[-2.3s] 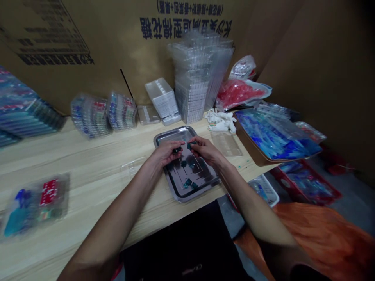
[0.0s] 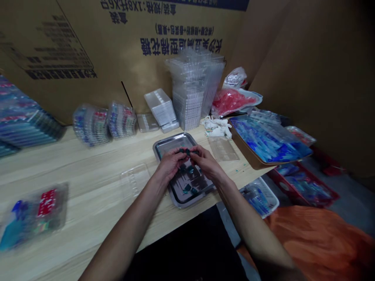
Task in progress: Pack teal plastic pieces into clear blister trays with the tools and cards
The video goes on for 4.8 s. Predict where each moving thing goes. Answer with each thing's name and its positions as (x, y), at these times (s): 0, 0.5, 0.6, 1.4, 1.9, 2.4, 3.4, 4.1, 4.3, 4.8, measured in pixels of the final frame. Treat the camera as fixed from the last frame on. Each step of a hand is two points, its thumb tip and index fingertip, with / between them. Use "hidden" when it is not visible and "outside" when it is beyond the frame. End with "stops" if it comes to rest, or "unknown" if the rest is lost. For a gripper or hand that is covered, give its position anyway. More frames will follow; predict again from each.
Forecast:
bunch of dark teal plastic pieces: (183, 152) (181, 151) (181, 151) (182, 161) hidden hidden (173, 157) (173, 160) (182, 161) hidden
left hand: (188, 154)/(187, 149) (188, 153)/(187, 148) (187, 153)/(187, 149) (189, 155)/(188, 150) (194, 152)/(191, 153) (183, 144)/(181, 146) (181, 159)/(181, 158) (180, 155)/(182, 152) (190, 155)/(188, 157) (187, 151)/(187, 152)

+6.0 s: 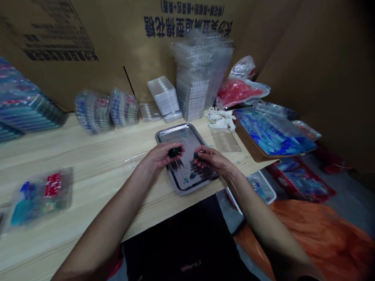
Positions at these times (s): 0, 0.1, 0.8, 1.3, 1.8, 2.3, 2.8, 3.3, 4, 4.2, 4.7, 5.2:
bunch of dark teal plastic pieces: (175, 152) (179, 157) (172, 156) (167, 156) (172, 146) hidden hidden hidden hidden hidden hidden (192, 163)
left hand: (182, 146)/(184, 146) (188, 149)/(187, 151) (194, 149)/(192, 147) (172, 151)/(173, 146) (176, 136)/(176, 136) (163, 144)/(162, 143) (168, 149)/(167, 148) (168, 150)/(167, 149) (166, 153)/(168, 150) (166, 153)/(168, 150) (189, 165)/(191, 163) (187, 166)/(188, 159)
right hand: (196, 154)/(196, 153) (197, 156)/(195, 151) (191, 147)/(187, 146) (197, 175)/(192, 169) (198, 145)/(184, 142) (177, 168)/(170, 167) (199, 174)/(188, 174) (198, 178)/(188, 179) (185, 140)/(178, 141) (194, 152)/(184, 153) (200, 148)/(196, 149) (204, 167)/(201, 167)

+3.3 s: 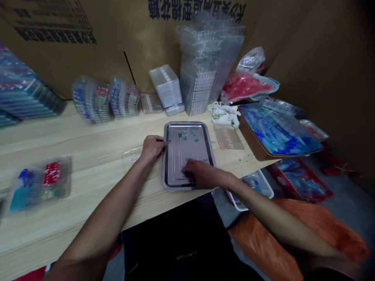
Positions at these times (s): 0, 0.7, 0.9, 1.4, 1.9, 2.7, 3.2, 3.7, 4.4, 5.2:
bunch of dark teal plastic pieces: hidden hidden hidden hidden (192, 158) (182, 153) stops
bunch of small teal scraps: hidden hidden hidden hidden hidden hidden hidden (178, 125) (169, 130) (169, 130)
left hand: (168, 143)/(167, 142) (166, 146)/(168, 143) (165, 147)/(168, 144) (189, 160)/(191, 158) (187, 161)/(188, 154) (175, 125)/(176, 123) (169, 130)/(178, 125) (160, 134)/(161, 130) (167, 137)/(168, 129) (163, 135)/(164, 130)
right hand: (197, 173)/(187, 173) (185, 134)/(178, 135) (194, 147)/(184, 148) (201, 144)/(196, 144) (204, 163)/(201, 162) (217, 143)/(214, 141) (202, 144)/(193, 132) (187, 137)/(184, 125) (176, 131)/(172, 128) (177, 129)/(172, 127)

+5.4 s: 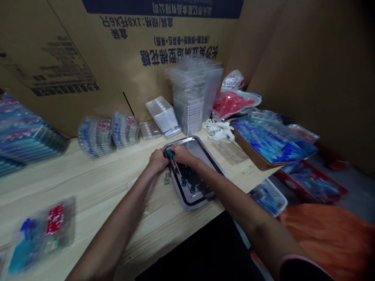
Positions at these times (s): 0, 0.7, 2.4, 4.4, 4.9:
bunch of small teal scraps: (169, 154) hidden (307, 183) hidden hidden
left hand: (167, 158)/(166, 154) (176, 158)/(178, 153) (251, 166)/(257, 168) (252, 232)/(259, 226) (167, 187)/(173, 182)
right hand: (177, 153)/(173, 152) (186, 160)/(182, 158) (309, 178)/(308, 170) unknown

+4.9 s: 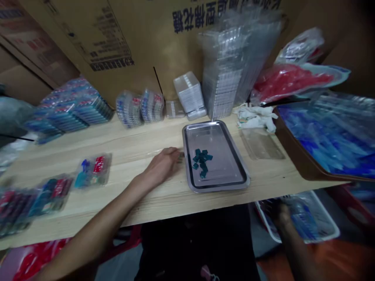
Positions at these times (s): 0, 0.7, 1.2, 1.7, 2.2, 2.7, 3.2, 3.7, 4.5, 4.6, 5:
small teal plastic piece: hidden hidden hidden hidden hidden hidden (196, 151) (193, 151) (185, 154) (184, 155) (186, 161)
left hand: (176, 163)/(182, 160) (183, 151)/(188, 149) (199, 161)/(206, 149) (106, 208)/(112, 197) (200, 143)/(200, 124) (172, 173)/(173, 163) (192, 154)/(198, 150) (189, 150)/(191, 146) (184, 157)/(183, 152) (183, 159)/(182, 152) (183, 164)/(187, 158)
right hand: (276, 191)/(270, 197) (266, 189)/(259, 180) (229, 136)/(224, 131) unknown

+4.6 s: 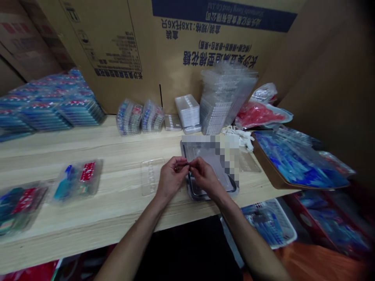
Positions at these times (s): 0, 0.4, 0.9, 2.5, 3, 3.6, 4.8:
small teal plastic piece: (188, 165) (189, 170) (179, 176) (150, 164) stops
small teal plastic piece: hidden hidden hidden (196, 162) (190, 152) (181, 166) (141, 169)
left hand: (190, 168)/(188, 161) (188, 173)/(191, 167) (176, 175)/(178, 172) (191, 162)/(193, 164) (193, 153)/(193, 149) (181, 166)/(179, 162) (142, 171)/(143, 167)
right hand: (191, 168)/(189, 167) (191, 172)/(189, 171) (183, 175)/(179, 175) (157, 196)/(152, 193) (188, 182)/(180, 173) (181, 169)/(180, 168) (165, 194)/(154, 191)

